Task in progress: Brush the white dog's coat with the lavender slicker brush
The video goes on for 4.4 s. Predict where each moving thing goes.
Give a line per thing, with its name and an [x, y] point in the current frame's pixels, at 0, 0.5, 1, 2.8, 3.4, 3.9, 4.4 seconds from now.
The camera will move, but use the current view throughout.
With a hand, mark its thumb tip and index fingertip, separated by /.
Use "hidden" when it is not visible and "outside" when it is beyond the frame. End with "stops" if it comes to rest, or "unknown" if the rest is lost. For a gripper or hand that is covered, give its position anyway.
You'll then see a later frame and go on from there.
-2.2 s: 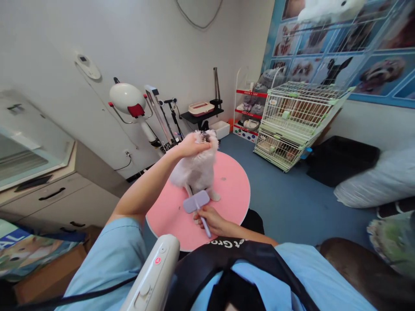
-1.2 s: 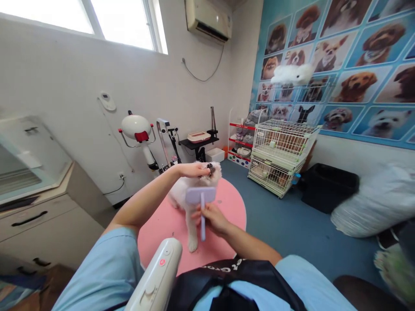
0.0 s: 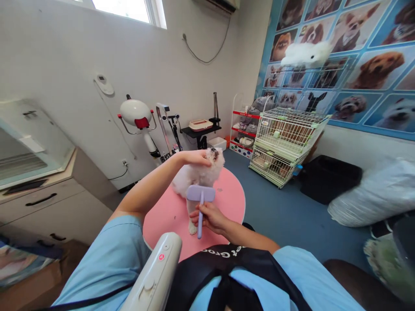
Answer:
lavender slicker brush: [201, 199] [204, 187] [206, 180] [212, 186] [223, 193] [257, 184] [233, 177]
small white dog: [196, 177] [195, 176] [193, 182] [196, 186] [205, 188] [207, 193] [202, 191]
left hand: [213, 166]/[213, 166] [214, 163]/[212, 162] [213, 165]/[213, 162] [222, 163]/[211, 169] [241, 177]/[228, 179] [233, 177]/[226, 178] [219, 185]/[222, 176]
right hand: [197, 196]/[197, 201] [197, 198]/[198, 200] [194, 199]/[196, 200] [203, 199]/[203, 202] [231, 205]/[229, 207] [254, 191]/[254, 194] [243, 185]/[244, 186]

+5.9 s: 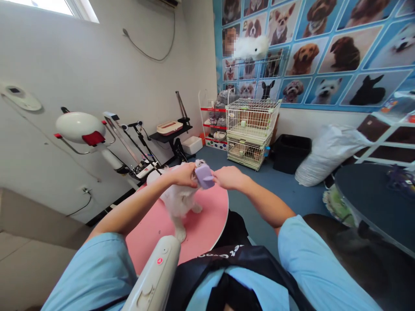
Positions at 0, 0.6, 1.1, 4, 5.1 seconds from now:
lavender slicker brush: [206, 176] [207, 175] [194, 189] [186, 223] [203, 233]
small white dog: [180, 196] [181, 192] [177, 192] hidden [176, 169]
left hand: [197, 187]/[196, 175] [194, 166]/[196, 171] [192, 165]/[192, 167] unknown
right hand: [218, 178]/[222, 179] [217, 177]/[221, 180] [192, 203]/[193, 208] [190, 233]/[190, 236] [201, 234]/[203, 239]

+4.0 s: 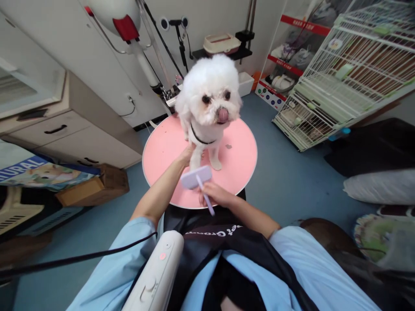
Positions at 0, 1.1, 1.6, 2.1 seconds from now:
lavender slicker brush: [198, 181] [212, 196] [212, 186] [213, 178]
right hand: [198, 192]/[198, 196] [209, 196]/[210, 200] [206, 201]/[207, 205] [210, 189]/[211, 194]

